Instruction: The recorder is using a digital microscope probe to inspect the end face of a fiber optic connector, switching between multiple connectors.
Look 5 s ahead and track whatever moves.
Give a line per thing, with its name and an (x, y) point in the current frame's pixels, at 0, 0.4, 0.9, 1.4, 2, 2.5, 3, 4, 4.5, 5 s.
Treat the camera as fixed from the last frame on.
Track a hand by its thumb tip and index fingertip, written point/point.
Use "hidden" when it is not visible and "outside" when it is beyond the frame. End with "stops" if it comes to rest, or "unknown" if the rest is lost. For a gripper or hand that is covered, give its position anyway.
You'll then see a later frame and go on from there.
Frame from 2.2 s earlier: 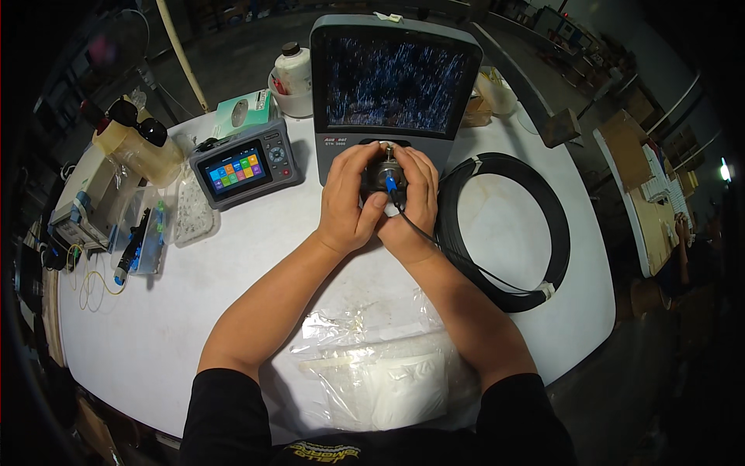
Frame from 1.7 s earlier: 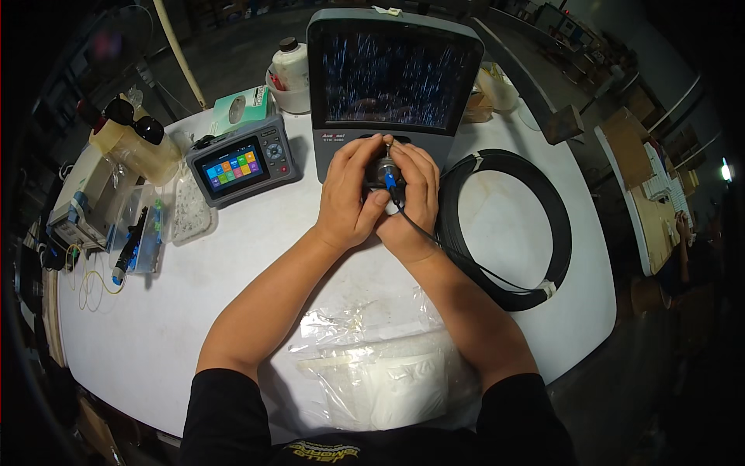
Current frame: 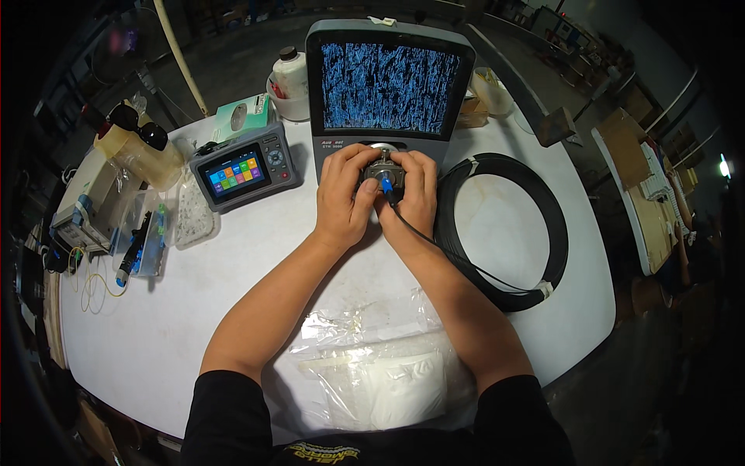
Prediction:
blue fiber optic connector on black cable: (387, 186) (387, 186) (386, 184) (387, 183) (386, 184) (389, 184) (387, 184) (388, 180) (388, 184) (379, 298)
right hand: (378, 187)/(395, 154) (378, 188)/(393, 154) (375, 189)/(395, 153) (376, 184)/(397, 153) (375, 184)/(398, 153) (372, 185)/(399, 154) (374, 186)/(398, 154) (379, 192)/(389, 190) (379, 196)/(389, 192) (387, 292)/(390, 276)

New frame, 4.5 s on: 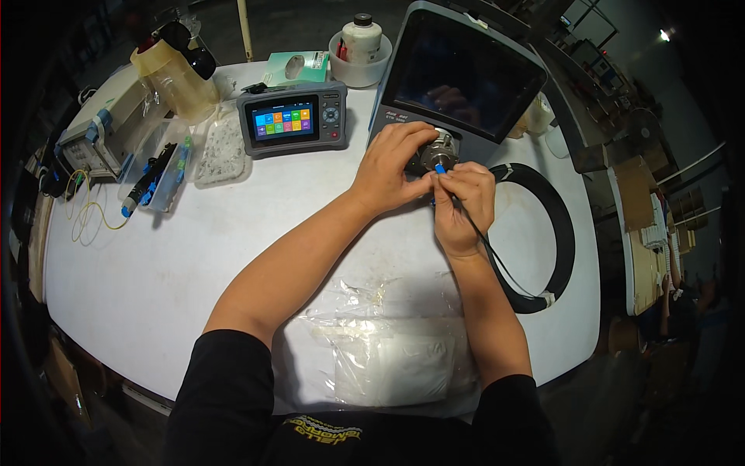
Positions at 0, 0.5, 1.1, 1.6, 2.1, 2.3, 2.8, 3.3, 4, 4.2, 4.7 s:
blue fiber optic connector on black cable: (440, 170) (409, 275) (417, 365) (413, 364) (417, 368) (412, 366) (412, 360) (419, 367) (430, 361) (430, 364) (421, 363)
right hand: (428, 178)/(440, 177) (420, 271)/(422, 256) (414, 369)/(418, 356) (413, 373)/(419, 361) (414, 377)/(416, 362) (413, 378)/(414, 363) (414, 375)/(413, 357) (416, 378)/(416, 360) (426, 366)/(432, 346) (435, 374)/(441, 352) (425, 381)/(431, 361)

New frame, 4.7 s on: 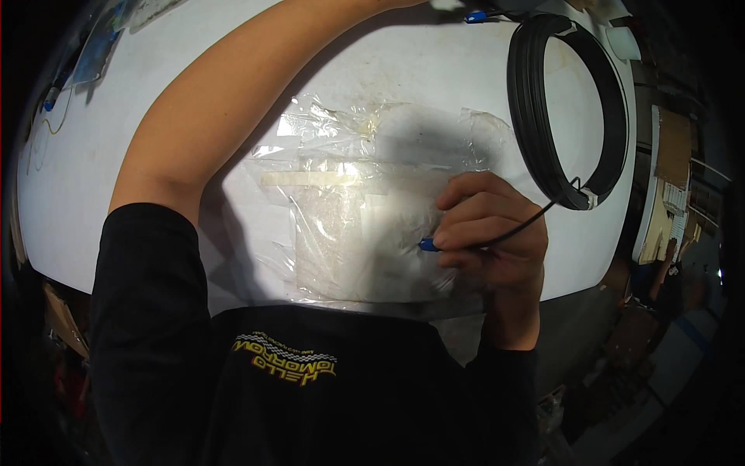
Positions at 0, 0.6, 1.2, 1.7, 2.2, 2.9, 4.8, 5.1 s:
blue fiber optic connector on black cable: (428, 245) (436, 256) (442, 254) (438, 254) (426, 254) (419, 251) (397, 251) (398, 250)
right hand: (432, 275)/(445, 244) (427, 275)/(433, 249) (432, 270)/(439, 245) (428, 268)/(435, 244) (425, 278)/(430, 252) (417, 278)/(422, 248) (403, 290)/(411, 255) (404, 290)/(413, 252)

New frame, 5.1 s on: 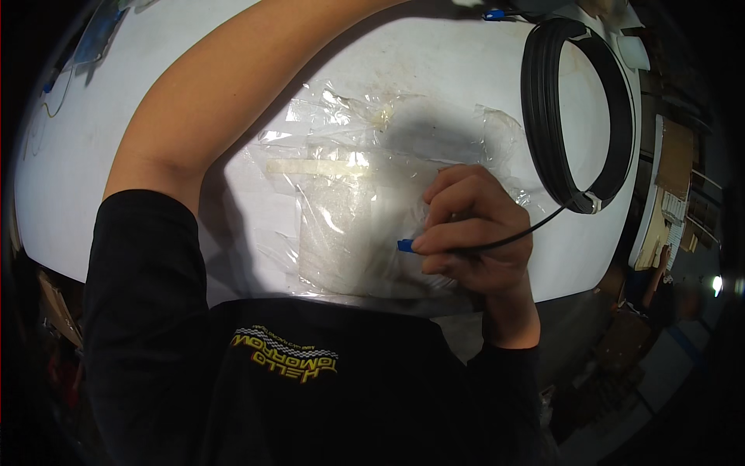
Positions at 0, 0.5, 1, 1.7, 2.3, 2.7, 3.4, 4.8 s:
blue fiber optic connector on black cable: (406, 245) (406, 261) (409, 240) (414, 240) (412, 232) (422, 240) (437, 238) (463, 221)
right hand: (411, 286)/(422, 247) (415, 299)/(420, 259) (412, 276)/(424, 243) (412, 273)/(421, 235) (409, 269)/(417, 235) (410, 266)/(410, 227) (426, 266)/(420, 225) (461, 251)/(462, 217)

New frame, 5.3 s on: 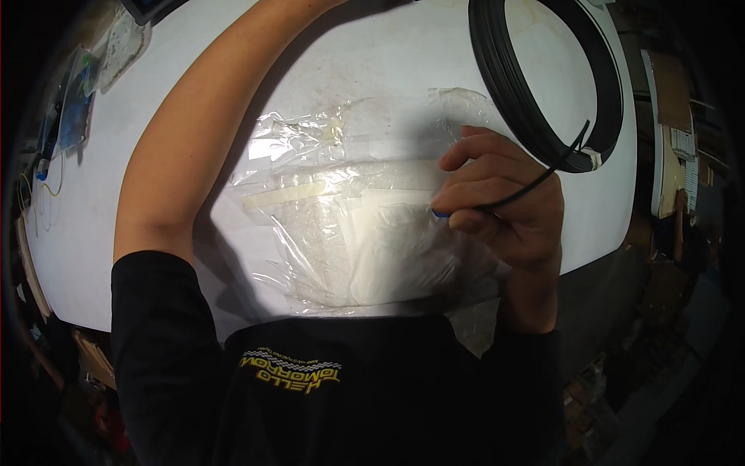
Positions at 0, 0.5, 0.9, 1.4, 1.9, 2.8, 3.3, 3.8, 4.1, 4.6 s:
blue fiber optic connector on black cable: (440, 213) (440, 210) (447, 214) (445, 215) (447, 210) outside outside outside outside outside
right hand: (431, 234)/(436, 207) (434, 229)/(443, 199) (437, 228)/(450, 200) (435, 228)/(449, 206) (440, 217)/(452, 204) (429, 1)/outside (410, 6)/outside (409, 9)/outside outside outside

